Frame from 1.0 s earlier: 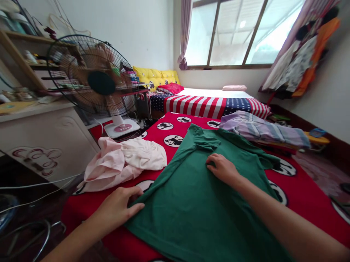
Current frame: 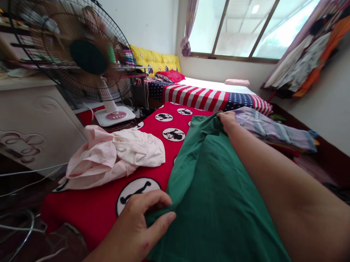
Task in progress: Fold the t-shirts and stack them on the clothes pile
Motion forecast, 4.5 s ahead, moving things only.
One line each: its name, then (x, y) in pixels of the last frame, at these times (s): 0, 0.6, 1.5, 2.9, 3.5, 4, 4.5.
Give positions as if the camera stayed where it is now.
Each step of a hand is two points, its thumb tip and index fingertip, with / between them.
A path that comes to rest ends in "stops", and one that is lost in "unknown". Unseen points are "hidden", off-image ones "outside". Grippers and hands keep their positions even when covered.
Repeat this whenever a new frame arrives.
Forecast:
green t-shirt: (213, 193) (228, 195) (237, 195) (229, 181) (215, 191) (214, 200) (209, 186)
left hand: (173, 213)/(170, 214) outside/(221, 246) (214, 226)/(218, 219) (223, 165)/(220, 153) (211, 154)/(214, 142) (213, 157)/(215, 144) (210, 147)/(209, 139)
right hand: (215, 112)/(216, 111) (224, 148)/(223, 143) outside (262, 114)/(264, 120) (244, 177)/(242, 173) (279, 246)/(289, 259) unknown

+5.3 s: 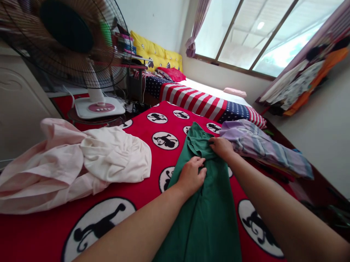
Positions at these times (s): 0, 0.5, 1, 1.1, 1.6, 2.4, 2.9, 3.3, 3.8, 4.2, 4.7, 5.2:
green t-shirt: (205, 196) (206, 195) (207, 195) (207, 195) (207, 193) (207, 193) (207, 194) (207, 193) (208, 193) (209, 194) (208, 195) (202, 214)
left hand: (206, 169)/(210, 160) (206, 169)/(209, 159) (206, 169)/(209, 160) (206, 169)/(209, 160) (205, 169)/(207, 154) (205, 170)/(209, 159) (205, 170)/(209, 160) (205, 171)/(209, 160) (206, 171)/(210, 161) (206, 171)/(211, 163) (206, 171)/(211, 164) (201, 163)/(206, 159)
right hand: (211, 145)/(209, 142) (211, 144)/(208, 144) (209, 143)/(207, 143) (209, 144)/(207, 144) (212, 128)/(209, 128) (200, 139)/(203, 143) (201, 131)/(200, 131) (199, 137)/(195, 132) (219, 138)/(221, 136) (223, 138)/(226, 134) (201, 144)/(199, 137) (224, 193)/(220, 179)

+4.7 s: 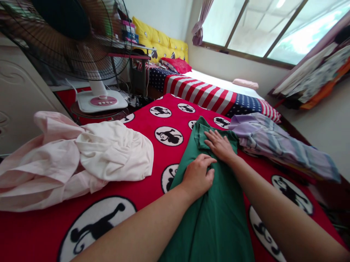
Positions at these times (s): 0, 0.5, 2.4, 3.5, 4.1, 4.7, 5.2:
green t-shirt: (214, 195) (208, 216) outside (217, 188) (208, 191) (202, 189) (204, 189)
left hand: (213, 170)/(219, 162) (208, 162)/(214, 157) unknown
right hand: (207, 139)/(205, 132) (234, 195)/(228, 179) unknown

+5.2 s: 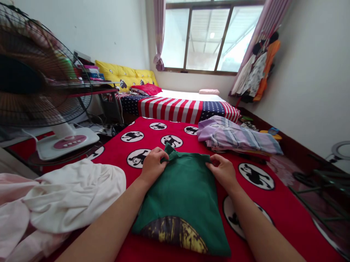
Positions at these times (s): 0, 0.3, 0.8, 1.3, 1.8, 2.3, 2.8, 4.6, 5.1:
green t-shirt: (183, 200) (183, 201) (183, 194) (186, 194) (181, 197) (182, 195) (183, 191) (253, 221) (229, 114)
left hand: (168, 161)/(168, 159) (169, 158)/(168, 157) (169, 151)/(169, 146) (187, 176)/(183, 159) (179, 168)/(176, 155) (181, 169)/(177, 156) (173, 161)/(168, 150) (157, 152)/(163, 156) (158, 153)/(163, 155)
right hand: (207, 163)/(209, 163) (203, 161)/(205, 154) (204, 156)/(204, 149) (196, 162)/(202, 152) (184, 172)/(193, 158) (183, 170)/(187, 155) (193, 166)/(200, 156) (269, 173)/(262, 170) (254, 87)/(248, 90)

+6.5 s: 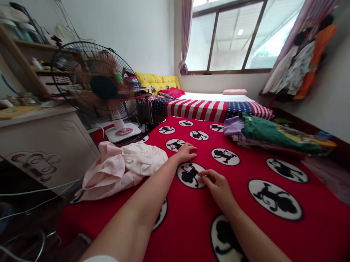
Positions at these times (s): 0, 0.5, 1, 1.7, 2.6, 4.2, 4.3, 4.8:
white t-shirt: (144, 157) (145, 159) (163, 127) (232, 165) (236, 171) (226, 169) (226, 170) (224, 190)
left hand: (196, 155)/(197, 150) (148, 180)/(154, 157) (165, 118)/(168, 117) (175, 198)/(186, 173) (196, 160)/(197, 148) (174, 149)/(173, 147) (177, 151)/(178, 149) (185, 154)/(187, 148)
right hand: (201, 175)/(200, 175) (201, 176)/(198, 176) (204, 172)/(203, 170) (238, 161)/(236, 158) (229, 167)/(225, 161) (278, 165)/(288, 161) (265, 167)/(283, 160) (225, 238)/(205, 217)

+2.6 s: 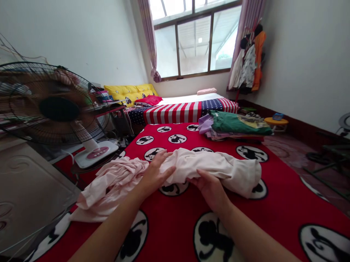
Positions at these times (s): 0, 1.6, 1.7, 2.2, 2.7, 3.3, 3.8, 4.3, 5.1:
white t-shirt: (211, 167) (204, 167) (204, 168) (202, 190) (201, 206) (199, 212) (189, 203) (202, 204) (197, 208)
left hand: (170, 167)/(171, 154) (148, 161)/(148, 159) (152, 163)/(153, 160) (158, 165)/(159, 157) (178, 186)/(184, 175) (184, 192)/(176, 159) (161, 167)/(160, 155) (171, 176)/(172, 165) (180, 187)/(185, 173)
right hand: (198, 167)/(195, 162) (241, 152)/(249, 146) (232, 156)/(245, 146) (196, 245)/(178, 229) (222, 180)/(223, 178) (188, 193)/(175, 195) (198, 177)/(200, 171) (232, 153)/(234, 151) (199, 169)/(203, 174)

